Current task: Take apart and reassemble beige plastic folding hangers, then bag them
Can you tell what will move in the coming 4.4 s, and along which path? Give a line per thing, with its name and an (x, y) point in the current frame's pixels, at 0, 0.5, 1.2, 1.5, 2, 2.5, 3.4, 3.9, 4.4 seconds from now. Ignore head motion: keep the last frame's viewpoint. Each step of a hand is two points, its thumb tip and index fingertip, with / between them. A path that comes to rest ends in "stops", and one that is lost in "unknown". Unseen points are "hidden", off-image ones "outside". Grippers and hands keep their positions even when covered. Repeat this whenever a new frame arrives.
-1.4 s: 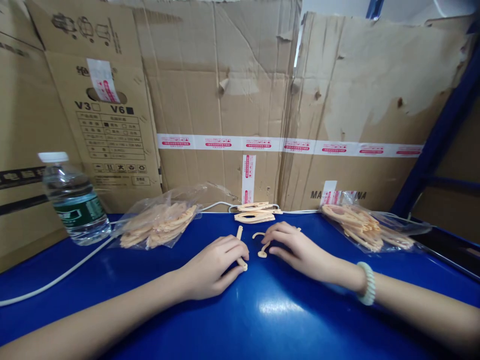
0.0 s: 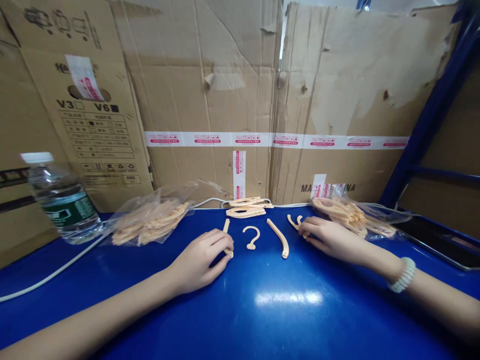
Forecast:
beige folding hanger: (247, 202) (247, 202) (249, 201) (248, 193) (262, 281) (257, 274) (242, 331) (242, 358) (236, 341)
beige hanger end piece: hidden hidden hidden hidden hidden hidden (316, 277) (335, 335) (354, 347)
left hand: (227, 254)/(231, 256) (230, 234)/(234, 232) (246, 206)/(247, 199) (248, 200)/(249, 193) (259, 302)/(258, 256) (242, 251)/(245, 264) (273, 300)/(270, 296) (272, 301)/(273, 331) (268, 286)/(261, 321)
right hand: (307, 234)/(301, 238) (302, 238)/(291, 241) (305, 234)/(296, 238) (303, 233)/(297, 234) (278, 264)/(284, 276) (278, 276)/(279, 282) (282, 290)/(282, 292) (297, 317)/(275, 312) (314, 305)/(280, 296)

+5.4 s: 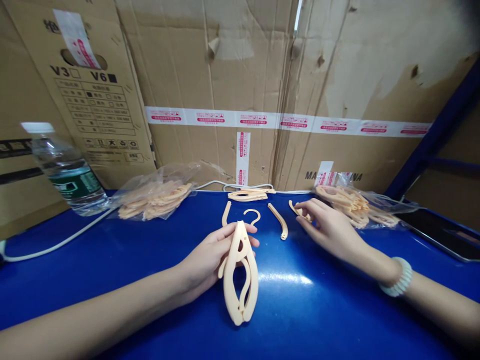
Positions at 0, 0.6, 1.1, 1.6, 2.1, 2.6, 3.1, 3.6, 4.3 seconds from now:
beige folding hanger: (241, 273) (252, 264) (249, 254) (247, 256) (239, 246) (238, 246) (239, 244) (250, 245) (249, 244)
curved beige hanger arm: hidden hidden (298, 254) (300, 256) (300, 213) (288, 220) stops
left hand: (249, 237)/(257, 232) (265, 250)/(267, 250) (254, 240)/(256, 258) (256, 236)/(252, 262) (247, 226)/(243, 250) (248, 226)/(242, 250) (252, 239)/(248, 243) (258, 248)/(260, 233) (250, 244)/(257, 234)
right hand: (300, 217)/(295, 211) (273, 287)/(262, 287) (287, 269)/(281, 280) (282, 280)/(281, 284) (303, 224)/(289, 230) (299, 225)/(290, 228) (296, 233)/(281, 234) (285, 278)/(261, 267) (287, 275)/(265, 247)

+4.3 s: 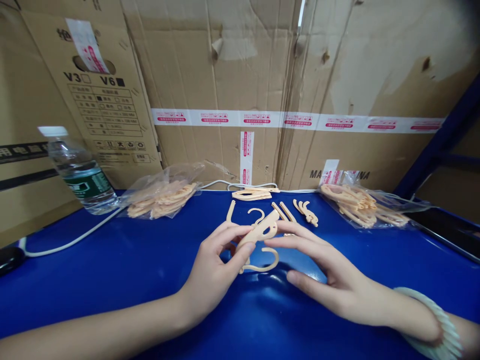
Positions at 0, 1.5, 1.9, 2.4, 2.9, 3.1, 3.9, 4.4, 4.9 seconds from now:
beige folding hanger: (253, 242) (265, 269) (243, 271) (231, 265) (239, 258) (246, 258) (257, 260) (248, 271) (248, 263)
beige hanger end piece: hidden (290, 271) (289, 276) (322, 196) (309, 208) stops
beige hanger hook: hidden hidden hidden hidden hidden hidden hidden (292, 271) (295, 280)
left hand: (255, 242)/(261, 232) (264, 270)/(253, 274) (258, 253)/(247, 265) (244, 228)/(248, 233) (242, 227)/(243, 226) (246, 229)/(244, 228) (252, 248)/(255, 217) (267, 295)/(263, 303) (262, 287)/(264, 301)
right hand: (291, 273)/(269, 245) (278, 272)/(295, 297) (290, 282)/(287, 291) (320, 198)/(313, 199) (321, 208)/(303, 211) (302, 226)/(294, 228) (285, 279)/(279, 269) (279, 304)/(288, 302) (278, 309)/(283, 296)

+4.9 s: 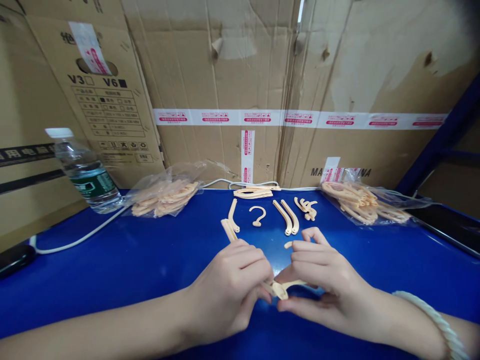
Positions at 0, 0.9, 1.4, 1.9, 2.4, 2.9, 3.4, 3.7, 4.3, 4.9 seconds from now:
beige folding hanger: (250, 258) (231, 215) stops
beige hanger hook: (296, 275) (288, 231) (256, 218) (257, 212) stops
beige folding hanger: (253, 192) (253, 192) (253, 192) (253, 192) (253, 192) (253, 192) (253, 192) (255, 190) (255, 190) (271, 190)
left hand: (264, 281)/(266, 295) (230, 232)/(233, 218) (236, 231)/(238, 226) (237, 226)/(238, 224) (235, 227)/(241, 221) (233, 228)/(240, 228) (237, 204)/(242, 195) (251, 187)/(254, 186) (254, 186)/(255, 181) (252, 184)/(254, 186)
right hand: (279, 301)/(284, 290) (281, 243)/(280, 238) (255, 230)/(249, 219) (306, 219)/(295, 208) (308, 219)/(295, 210) (312, 216)/(298, 206) (302, 240)/(281, 233) (302, 243)/(284, 242) (302, 244)/(284, 246) (296, 224)/(285, 219)

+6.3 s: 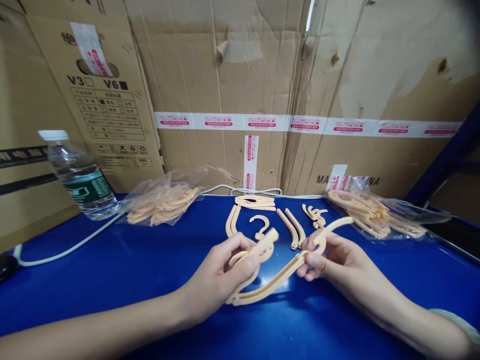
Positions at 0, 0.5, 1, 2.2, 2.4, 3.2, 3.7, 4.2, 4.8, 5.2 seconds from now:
beige folding hanger: (270, 272) (250, 334) (249, 345) (247, 286) (250, 284) (262, 275) (260, 272) (251, 258) stops
beige hanger end piece: (327, 232) (340, 285) (355, 324) (329, 220) (329, 221) stops
curved beige hanger arm: hidden hidden hidden hidden hidden (295, 270) (312, 271) (330, 238) (303, 226) (304, 227)
left hand: (264, 258)/(253, 264) (281, 300)/(280, 299) (277, 293)/(262, 316) (261, 238)/(270, 248) (263, 241)/(269, 245) (276, 274)/(276, 261) (271, 257)/(267, 285) (261, 238)/(257, 264) (260, 237)/(255, 263) (261, 237)/(255, 261)
right hand: (303, 254)/(308, 254) (300, 287)/(295, 297) (318, 306)/(289, 304) (329, 215)/(325, 210) (316, 227)/(306, 215) (293, 304)/(285, 308) (300, 294)/(299, 309) (317, 250)/(297, 242) (314, 235)/(303, 240) (322, 238)/(306, 244)

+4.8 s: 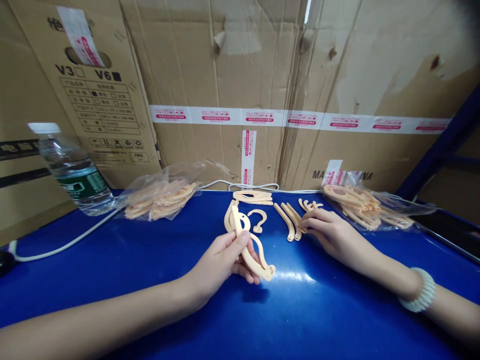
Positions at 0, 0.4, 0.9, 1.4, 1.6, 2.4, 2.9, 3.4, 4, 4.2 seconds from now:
beige folding hanger: (248, 247) (248, 247) (249, 248) (255, 248) (258, 254) (257, 244) (257, 241) (268, 265) (260, 284) (250, 271)
beige hanger end piece: hidden hidden hidden hidden hidden hidden (291, 235) (298, 269) (299, 288) (306, 254)
left hand: (258, 229)/(253, 254) (259, 229)/(253, 251) (266, 243)/(255, 248) (265, 246)/(266, 245) (267, 252)/(269, 239) (261, 247)/(259, 237) (255, 242)/(258, 236) (261, 266)/(272, 258) (267, 276)/(255, 280) (260, 255)/(253, 270)
right hand: (310, 227)/(299, 232) (317, 230)/(302, 236) (317, 233)/(300, 240) (304, 260)/(277, 247) (296, 296)/(266, 285) (302, 280)/(274, 257) (300, 252)/(298, 245) (291, 271)/(292, 292) (293, 295)/(302, 323) (304, 260)/(294, 267)

